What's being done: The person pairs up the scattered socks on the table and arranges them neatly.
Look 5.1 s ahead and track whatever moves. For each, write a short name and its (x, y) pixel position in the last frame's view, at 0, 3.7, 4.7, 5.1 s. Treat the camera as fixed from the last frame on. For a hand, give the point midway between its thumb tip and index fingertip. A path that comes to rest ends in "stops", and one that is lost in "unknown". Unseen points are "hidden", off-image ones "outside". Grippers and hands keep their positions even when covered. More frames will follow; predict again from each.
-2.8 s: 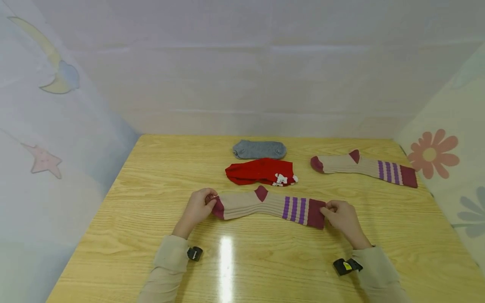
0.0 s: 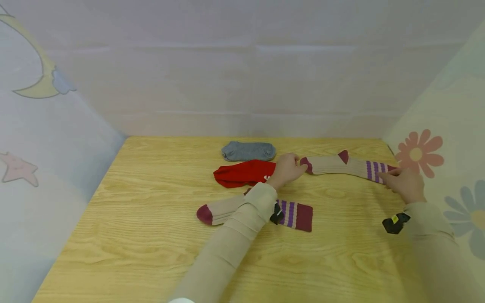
right hand: (389, 177) (422, 178) (428, 172) (431, 176)

